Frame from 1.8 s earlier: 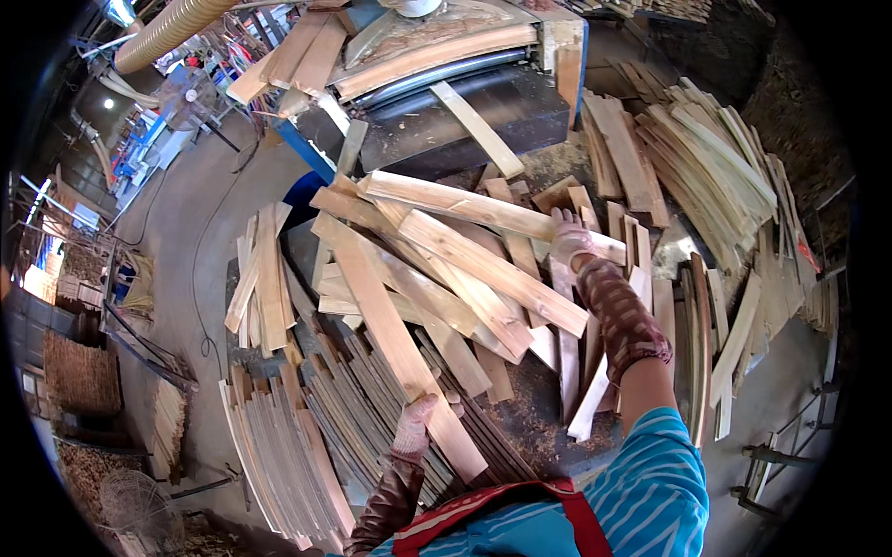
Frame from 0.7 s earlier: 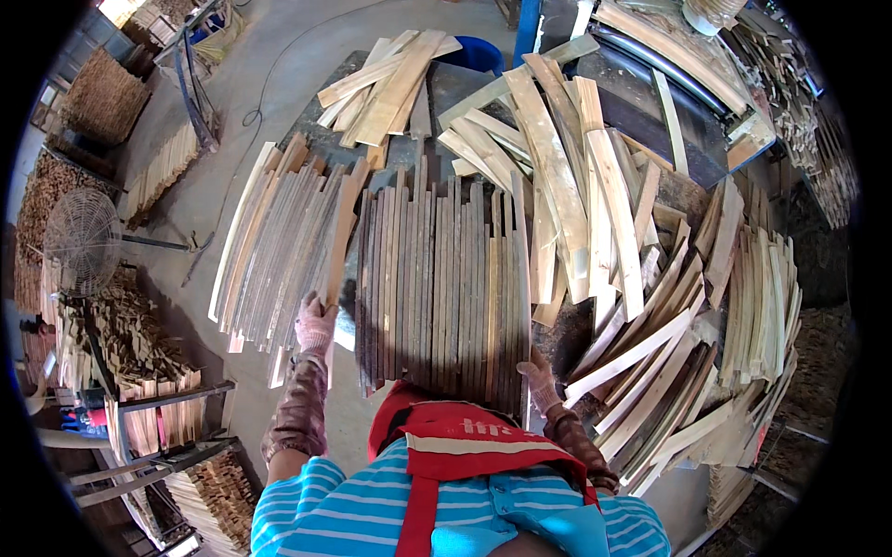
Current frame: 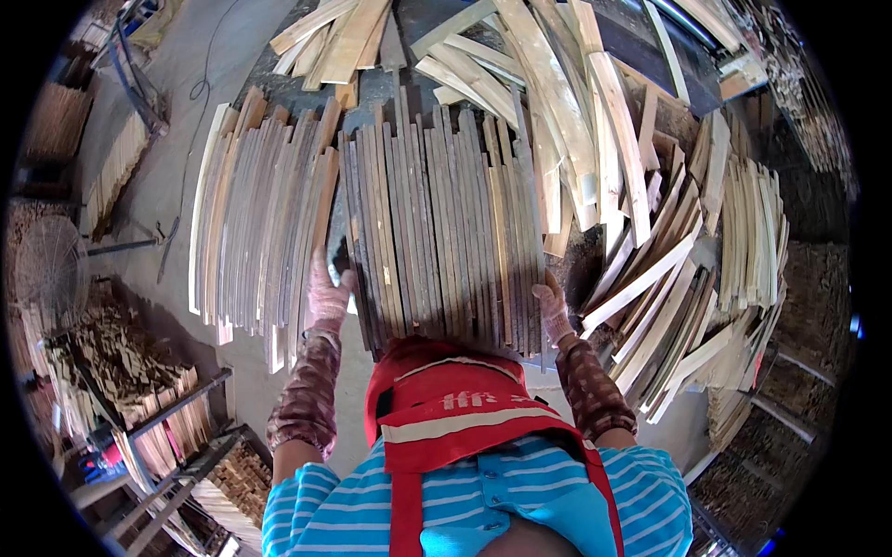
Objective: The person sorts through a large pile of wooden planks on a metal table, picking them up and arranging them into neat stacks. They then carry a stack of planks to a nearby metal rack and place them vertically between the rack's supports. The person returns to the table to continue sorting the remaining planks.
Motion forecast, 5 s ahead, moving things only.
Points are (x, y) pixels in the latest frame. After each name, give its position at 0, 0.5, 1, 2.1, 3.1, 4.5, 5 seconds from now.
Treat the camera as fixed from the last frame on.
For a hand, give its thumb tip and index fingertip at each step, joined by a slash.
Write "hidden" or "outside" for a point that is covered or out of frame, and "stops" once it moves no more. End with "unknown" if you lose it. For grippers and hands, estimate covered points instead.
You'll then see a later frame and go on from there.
long bark-edged plank: (534, 223) (505, 240) (503, 252) (515, 325) (703, 492) (741, 499) (687, 534)
large bundle of wooden planks: (443, 230) (420, 239) (428, 268) (433, 333) (698, 403) (737, 472) (705, 503)
left hand: (349, 274)/(317, 247) (340, 249)/(319, 238) (344, 261)/(326, 258) (322, 312)/(335, 315) (627, 377)/(613, 372) (733, 436)/(725, 433) (722, 467)/(716, 463)
right hand: (537, 285)/(535, 267) (482, 306)/(491, 301) (480, 302)/(497, 279) (487, 399)/(491, 380) (597, 519)/(626, 499) (685, 524)/(689, 521) (688, 519)/(682, 522)

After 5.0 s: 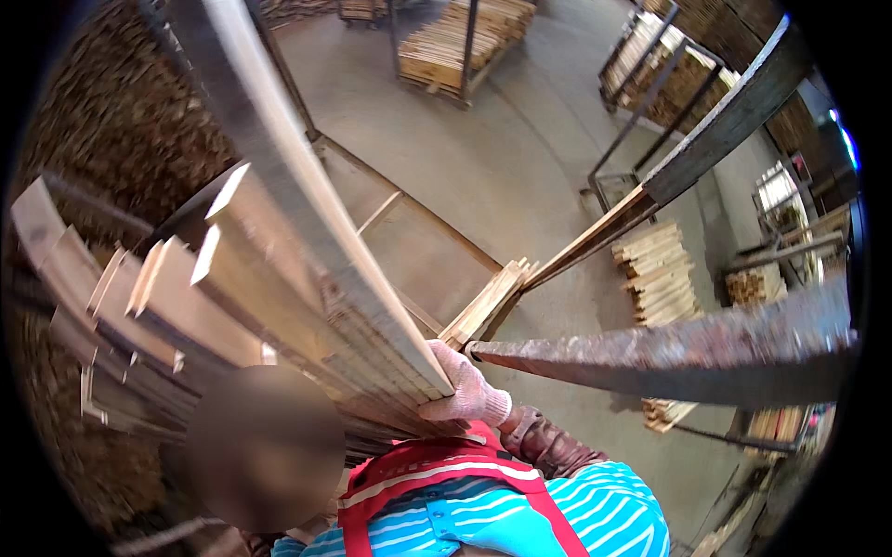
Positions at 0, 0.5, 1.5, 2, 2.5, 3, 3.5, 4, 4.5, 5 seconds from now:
long bark-edged plank: (328, 209) (480, 223) (470, 289) (470, 287) (470, 288) (464, 288) (465, 285) (464, 276) stops
large bundle of wooden planks: (265, 320) (389, 232) (421, 262) (419, 260) (420, 261) (427, 252) (430, 252) (438, 250) (430, 256) (426, 248)
left hand: (231, 382)/(248, 382) (289, 230)/(297, 244) (369, 220)/(367, 230) (364, 220)/(366, 231) (360, 230)/(364, 241) (382, 211)/(379, 211) (456, 251)/(466, 238) (453, 252)/(458, 242) (457, 253)/(462, 242) (456, 251)/(464, 247)
right hand: (418, 412)/(409, 354) (434, 314)/(453, 290) (449, 289)/(452, 297) (447, 288)/(450, 294) (444, 293)/(450, 306) (443, 292)/(447, 308) (444, 286)/(448, 310) (435, 298)/(442, 309) (381, 330)/(393, 338) (396, 330)/(392, 344)

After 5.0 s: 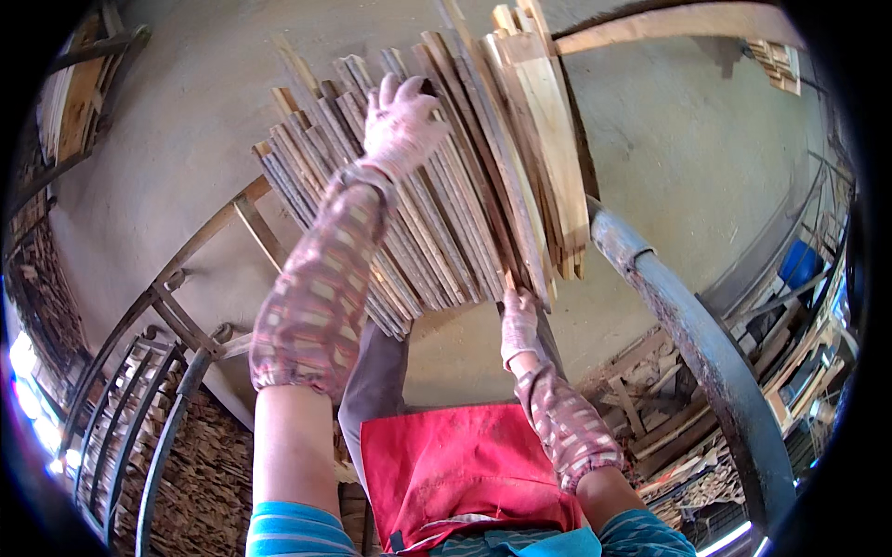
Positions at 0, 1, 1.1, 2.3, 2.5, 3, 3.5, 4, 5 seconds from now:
short yellowish plank: hidden (405, 179) (404, 180) (416, 188) (349, 229) (339, 322) (305, 244) stops
few short orange-toned planks: (485, 216) (485, 219) (485, 219) (490, 231) (520, 310) (494, 314) (372, 246) (375, 227) (419, 217)
left hand: (439, 130)/(433, 104) (378, 98)/(354, 68) (377, 97)/(354, 67) (421, 161)/(375, 135) (321, 209)/(303, 190) (274, 258)/(288, 247) (332, 206)/(337, 207) (320, 181)/(317, 171) (307, 174)/(295, 161)
right hand: (508, 288)/(515, 288) (495, 309)/(520, 293) (497, 309)/(519, 292) (504, 311)/(526, 306) (536, 392)/(564, 396) (527, 442)/(551, 444) (433, 322)/(449, 276) (419, 282)/(443, 256) (446, 292)/(472, 277)

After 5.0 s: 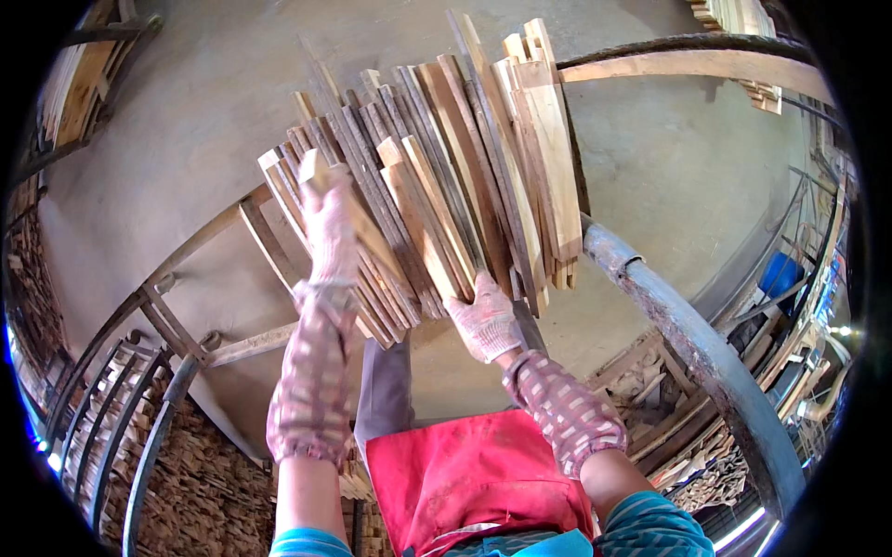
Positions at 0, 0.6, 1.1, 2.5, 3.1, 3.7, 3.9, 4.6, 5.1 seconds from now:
long bark-edged plank: (509, 153) (509, 153) (497, 142) (567, 172) (500, 152) (487, 143) stops
few short orange-toned planks: (429, 226) (404, 207) (401, 222) (465, 194) stops
short bark-edged plank: hidden hidden hidden hidden hidden hidden (497, 252) (513, 272) (561, 260)
left hand: (328, 176)/(313, 163) (414, 188)/(350, 184) (396, 208)/(338, 186) (512, 191)/(491, 189) (517, 289)/(499, 272) (518, 300)/(515, 296) (501, 308)/(505, 309) (472, 330)/(457, 312) (288, 232)/(307, 233)
right hand: (450, 299)/(475, 285) (432, 284)/(443, 254) (502, 225)/(526, 182) (575, 290)/(600, 266) (533, 254)/(551, 228) (515, 218)/(530, 199) (517, 217)/(531, 198) (533, 327)/(536, 302) (574, 359)/(590, 328)

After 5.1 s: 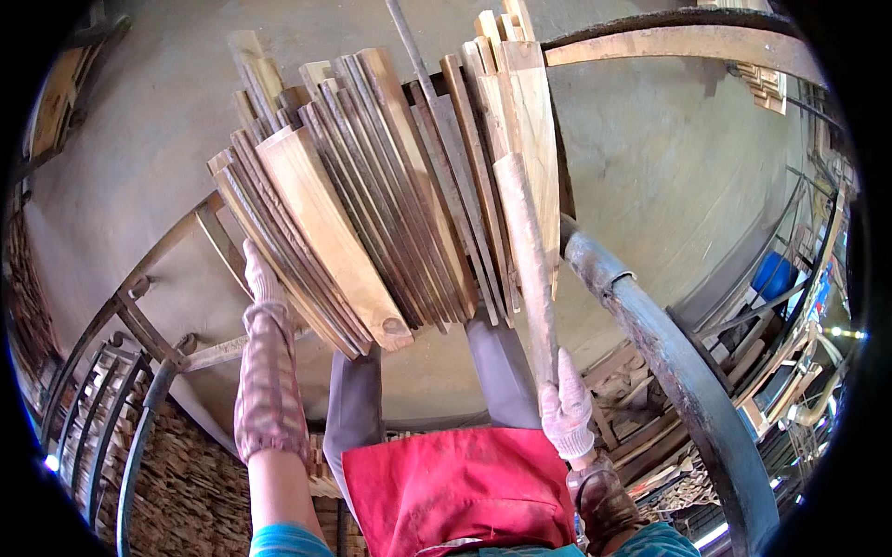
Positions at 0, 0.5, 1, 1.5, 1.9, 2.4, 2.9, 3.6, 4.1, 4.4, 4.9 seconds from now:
large bundle of wooden planks: (355, 202) (379, 196) (371, 206) (371, 206) (371, 206) (371, 206) (371, 206) (371, 206) (371, 206) (371, 206) (376, 188)
few short orange-toned planks: (332, 240) (332, 240) (332, 240) (332, 240) (332, 240) (332, 240) (332, 240) (332, 240) (332, 240) (332, 240) (384, 217)
short bark-edged plank: (532, 272) (577, 256) (335, 231) (272, 266) (274, 257) (283, 254) (304, 246) (286, 256) hidden hidden hidden
narrow bark-edged plank: hidden hidden hidden hidden (489, 203) (511, 327) (514, 335) (548, 311) (527, 196) (500, 146) (476, 164)
small bunch of bark-edged planks: hidden hidden hidden hidden (303, 240) (303, 240) (306, 235) (286, 242) (276, 236) (263, 232) (263, 232)
left hand: (242, 243)/(264, 241) (290, 219)/(295, 217) (276, 243)/(262, 232) (282, 253)/(261, 226) (285, 242)/(270, 213) (293, 243)/(270, 214) (337, 236)/(297, 225) (312, 240)/(267, 239) (311, 251)/(252, 245) (315, 210)/(320, 209) (323, 184)/(358, 185)
right hand: (546, 383)/(564, 350) (578, 357)/(598, 322) (391, 342)/(398, 300) (487, 331)/(497, 323) (489, 316)/(506, 322) (533, 435)/(554, 439) (512, 377)/(527, 381) (532, 447)/(543, 424) (494, 344)/(511, 318) (484, 290)/(509, 269) (415, 218)/(458, 170)

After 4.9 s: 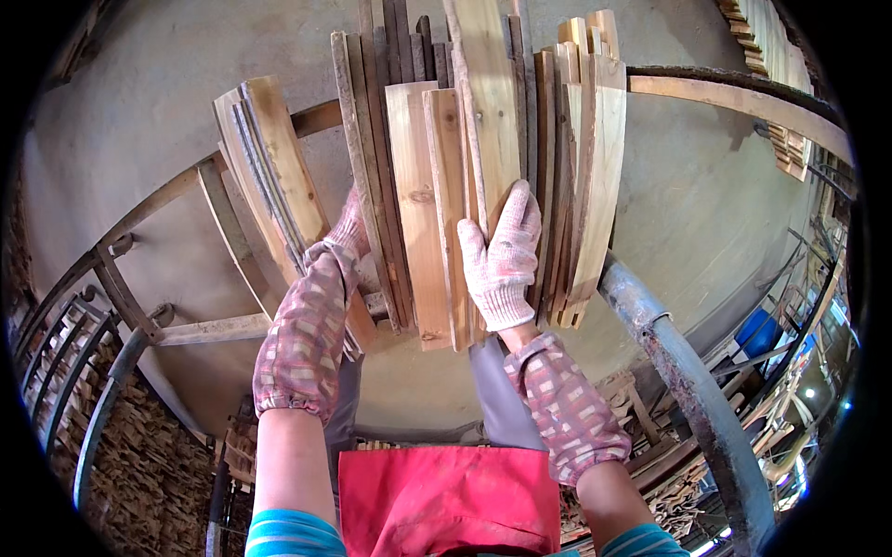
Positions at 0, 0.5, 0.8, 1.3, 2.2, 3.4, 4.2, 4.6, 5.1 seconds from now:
large bundle of wooden planks: (439, 181) (435, 201) (450, 193) (435, 207) (435, 207) (435, 207) (417, 209) (487, 202) (487, 202)
few short orange-toned planks: (453, 216) (442, 237) (443, 233) (457, 212) (551, 221) (546, 208) (539, 208) (543, 210) (494, 183)
small bunch of bark-edged planks: (283, 202) (283, 202) (283, 202) (283, 202) (285, 221) (320, 243) (333, 216) (326, 213) (371, 194)
left hand: (358, 164)/(393, 175) (373, 203)/(401, 214) (351, 212)/(380, 217) (427, 250)/(384, 228) (302, 231)/(245, 222) (341, 232)/(293, 230) (327, 207)/(329, 198) (320, 201)/(300, 202) (489, 216)/(411, 179)
right hand: (465, 225)/(527, 183) (462, 248)/(513, 203) (454, 256)/(505, 207) (473, 257)/(508, 214) (529, 284)/(588, 250) (520, 269)/(577, 243) (519, 267)/(577, 243) (519, 266)/(573, 241) (462, 283)/(508, 242)

